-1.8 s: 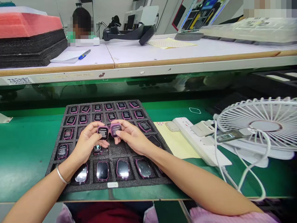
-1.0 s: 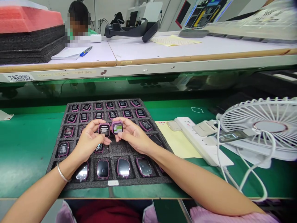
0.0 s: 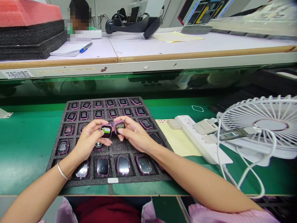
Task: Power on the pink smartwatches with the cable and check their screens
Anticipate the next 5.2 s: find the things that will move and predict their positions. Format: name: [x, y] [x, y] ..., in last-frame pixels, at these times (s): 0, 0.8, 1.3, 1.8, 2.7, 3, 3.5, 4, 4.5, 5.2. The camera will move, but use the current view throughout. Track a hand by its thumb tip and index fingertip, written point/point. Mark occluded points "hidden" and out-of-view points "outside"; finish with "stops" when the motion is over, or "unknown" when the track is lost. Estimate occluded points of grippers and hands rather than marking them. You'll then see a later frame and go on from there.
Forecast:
pink smartwatch: [106, 131] [105, 129] [92, 139] hidden [98, 100] stops
pink smartwatch: [119, 127] [118, 126] [114, 137] hidden [117, 102] [119, 100] stops
right hand: [116, 130]/[114, 121] [116, 132]/[113, 121] [116, 153]/[106, 124] unknown

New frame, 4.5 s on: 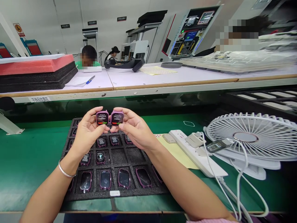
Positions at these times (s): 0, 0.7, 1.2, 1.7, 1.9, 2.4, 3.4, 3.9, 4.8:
pink smartwatch: [102, 118] [102, 118] [106, 120] [106, 120] [106, 121] [104, 117] [95, 57] [103, 111] [100, 123]
pink smartwatch: [117, 118] [117, 118] [120, 118] [120, 118] [120, 119] [117, 116] [127, 53] [120, 110] [114, 122]
left hand: [108, 125]/[102, 108] [108, 125]/[102, 110] [106, 123]/[106, 111] [106, 126]/[106, 112] [106, 126]/[106, 112] [103, 122]/[104, 105] [114, 67]/[95, 30] [111, 121]/[103, 97] [107, 127]/[102, 113]
right hand: [117, 126]/[113, 110] [115, 125]/[112, 111] [115, 122]/[115, 111] [116, 126]/[116, 112] [116, 126]/[115, 112] [121, 107]/[114, 106] [122, 66]/[117, 35] [119, 122]/[116, 101] [114, 125]/[111, 114]

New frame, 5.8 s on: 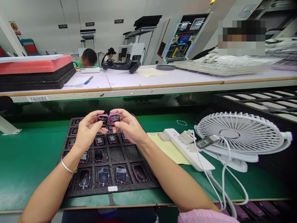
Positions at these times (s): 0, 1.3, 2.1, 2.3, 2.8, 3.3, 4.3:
pink smartwatch: [102, 121] [102, 120] [108, 125] [116, 136] [118, 153] stops
pink smartwatch: [115, 120] [115, 118] [121, 123] [128, 132] [133, 151] [134, 151] hidden
pink smartwatch: [70, 182] [70, 182] [70, 182] [69, 181] [67, 180] [66, 178] [96, 137]
pink smartwatch: [147, 151] [147, 151] [147, 151] [147, 151] [147, 151] [147, 150] [103, 138]
left hand: [105, 121]/[104, 112] [102, 120]/[102, 111] [113, 131]/[107, 118] [119, 146]/[116, 132] [116, 159]/[116, 146] [71, 178]/[62, 181] [101, 140]/[100, 132]
right hand: [113, 124]/[111, 113] [115, 124]/[112, 112] [122, 126]/[118, 116] [128, 142]/[124, 125] [135, 153]/[129, 142] [143, 150]/[145, 150] [107, 140]/[102, 131]

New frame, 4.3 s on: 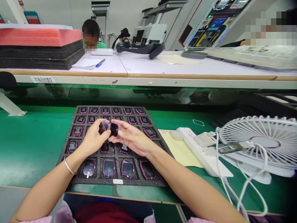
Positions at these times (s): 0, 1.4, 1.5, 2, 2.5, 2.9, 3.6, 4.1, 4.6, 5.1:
pink smartwatch: [104, 128] [104, 128] [104, 128] [104, 129] [105, 129] [105, 129] [106, 128] [106, 128] [108, 126] [111, 128]
pink smartwatch: [114, 129] [118, 129] [119, 129] [117, 130] [117, 130] [118, 130] [118, 130] [119, 130] [121, 126] [124, 127]
left hand: [110, 131]/[109, 123] [108, 133]/[108, 123] [109, 133]/[108, 123] [111, 132]/[109, 122] [111, 133]/[109, 123] [111, 133]/[109, 123] [111, 133]/[110, 123] [111, 132]/[109, 122] [107, 122]/[106, 117] [109, 128]/[108, 121]
right hand: [117, 132]/[111, 122] [121, 133]/[113, 122] [122, 133]/[113, 122] [121, 132]/[113, 122] [122, 132]/[114, 122] [122, 132]/[114, 122] [122, 132]/[114, 122] [122, 132]/[114, 122] [121, 126]/[116, 117] [120, 133]/[118, 121]

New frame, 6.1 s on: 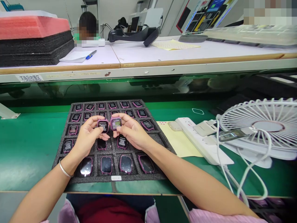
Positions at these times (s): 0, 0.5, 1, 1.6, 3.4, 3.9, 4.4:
pink smartwatch: [103, 126] [105, 127] [106, 128] [105, 128] hidden [101, 95] [104, 93]
pink smartwatch: [116, 124] [118, 123] [118, 124] [118, 124] [178, 74] [128, 94] [125, 95]
right hand: [115, 129]/[112, 117] [114, 126]/[113, 118] [114, 125]/[114, 118] [115, 127]/[113, 118] [179, 93]/[169, 53] [134, 82]/[125, 83] [130, 86]/[121, 86]

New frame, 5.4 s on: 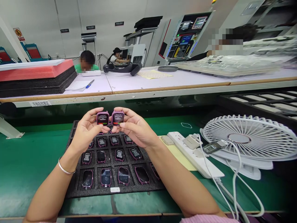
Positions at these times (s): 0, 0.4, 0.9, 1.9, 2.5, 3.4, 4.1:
pink smartwatch: [103, 118] [103, 119] [102, 119] [105, 122] [105, 121] [98, 61] [102, 109]
pink smartwatch: [118, 118] [118, 118] [117, 118] [119, 119] [119, 119] [118, 59] [118, 108]
left hand: [106, 124]/[103, 109] [107, 126]/[103, 110] [108, 125]/[102, 110] [106, 124]/[106, 112] [105, 125]/[105, 112] [104, 72]/[98, 45] [111, 118]/[102, 97]
right hand: [118, 125]/[114, 110] [118, 126]/[113, 109] [117, 127]/[113, 110] [115, 124]/[114, 112] [116, 125]/[114, 112] [117, 65]/[113, 47] [119, 120]/[114, 98]

